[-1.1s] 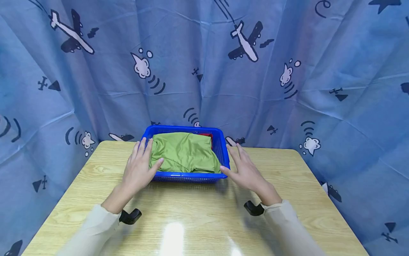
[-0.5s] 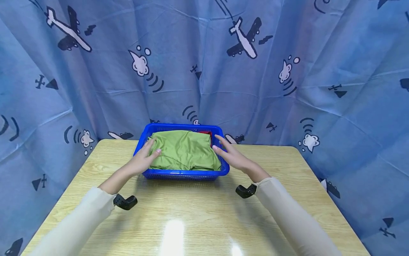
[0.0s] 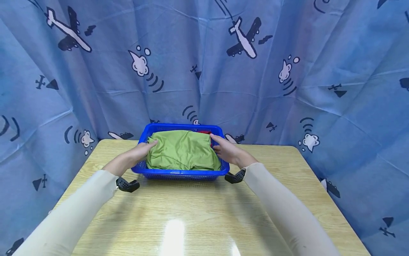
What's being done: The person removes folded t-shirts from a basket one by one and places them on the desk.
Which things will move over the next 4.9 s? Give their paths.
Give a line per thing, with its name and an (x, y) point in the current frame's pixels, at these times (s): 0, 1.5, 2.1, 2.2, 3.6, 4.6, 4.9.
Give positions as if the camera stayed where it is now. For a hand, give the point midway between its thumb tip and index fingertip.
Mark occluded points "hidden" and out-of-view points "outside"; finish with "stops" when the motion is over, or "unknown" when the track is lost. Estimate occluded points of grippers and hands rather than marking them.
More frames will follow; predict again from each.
green folded t-shirt: (183, 150) (183, 150) (183, 150) (183, 150) (188, 139) (210, 129) (220, 129)
left hand: (165, 144) (167, 145) (169, 149) (169, 150) (169, 125) (188, 115) (197, 115)
right hand: (219, 135) (210, 143) (208, 143) (208, 145) (220, 124) (243, 111) (253, 111)

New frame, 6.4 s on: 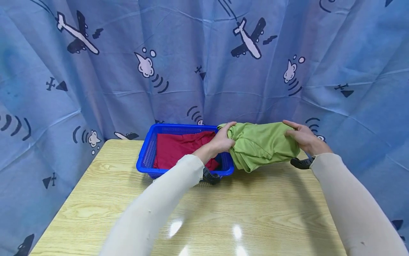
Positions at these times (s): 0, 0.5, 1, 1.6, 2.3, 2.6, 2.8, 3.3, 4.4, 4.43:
green folded t-shirt: (263, 144) (267, 151) (267, 154) (264, 155) (264, 161) (263, 162) (262, 163) stops
left hand: (241, 133) (248, 139) (248, 142) (248, 141) (249, 148) (246, 148) (246, 147) (238, 145) (208, 151) (207, 151)
right hand: (289, 127) (294, 137) (293, 141) (289, 142) (290, 152) (287, 156) (286, 153) (279, 148) (249, 152) (248, 152)

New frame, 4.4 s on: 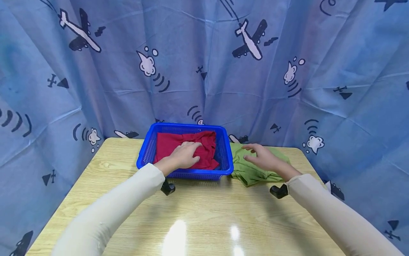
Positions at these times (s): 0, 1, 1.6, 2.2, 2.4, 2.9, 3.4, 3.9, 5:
left hand: (208, 150) (184, 146) (175, 149) (174, 151) (175, 150) (176, 150) (177, 150) (178, 150) (182, 152)
right hand: (248, 152) (224, 149) (212, 150) (214, 147) (214, 147) (216, 147) (214, 146) (211, 145) (204, 151)

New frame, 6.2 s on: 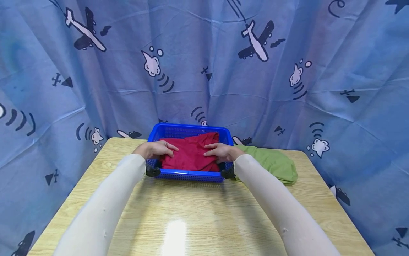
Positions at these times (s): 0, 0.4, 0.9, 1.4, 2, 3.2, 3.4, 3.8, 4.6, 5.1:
red folded t-shirt: (190, 153) (191, 153) (193, 149) (195, 145) (199, 143) (224, 143) (228, 144) (237, 146) (259, 151) (273, 156)
left hand: (184, 154) (184, 150) (185, 141) (187, 137) (190, 134) (210, 134) (213, 136) (221, 138) (241, 142) (254, 147)
right hand: (211, 151) (212, 147) (217, 138) (221, 132) (227, 130) (250, 128) (255, 129) (263, 131) (285, 136) (299, 140)

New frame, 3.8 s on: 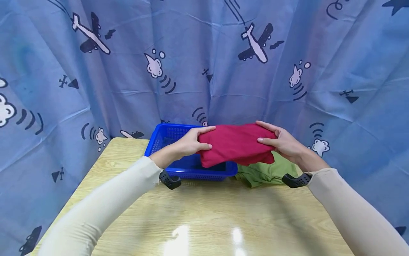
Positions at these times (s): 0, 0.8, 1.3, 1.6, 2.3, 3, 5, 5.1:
red folded t-shirt: (236, 145) (258, 150) (272, 155) (282, 158) (297, 169) (304, 178) (286, 203) (286, 202)
left hand: (221, 137) (240, 142) (254, 146) (262, 150) (276, 161) (284, 172) (270, 202) (270, 202)
right hand: (263, 130) (283, 135) (298, 140) (308, 144) (321, 153) (331, 164) unknown

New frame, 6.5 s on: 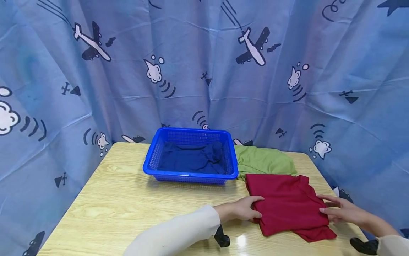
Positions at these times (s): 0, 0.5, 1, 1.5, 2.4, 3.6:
left hand: (269, 206) (256, 200) (245, 198) (235, 191) (205, 163) (185, 150)
right hand: (325, 201) (323, 186) (297, 181) (274, 173) (245, 160) (222, 148)

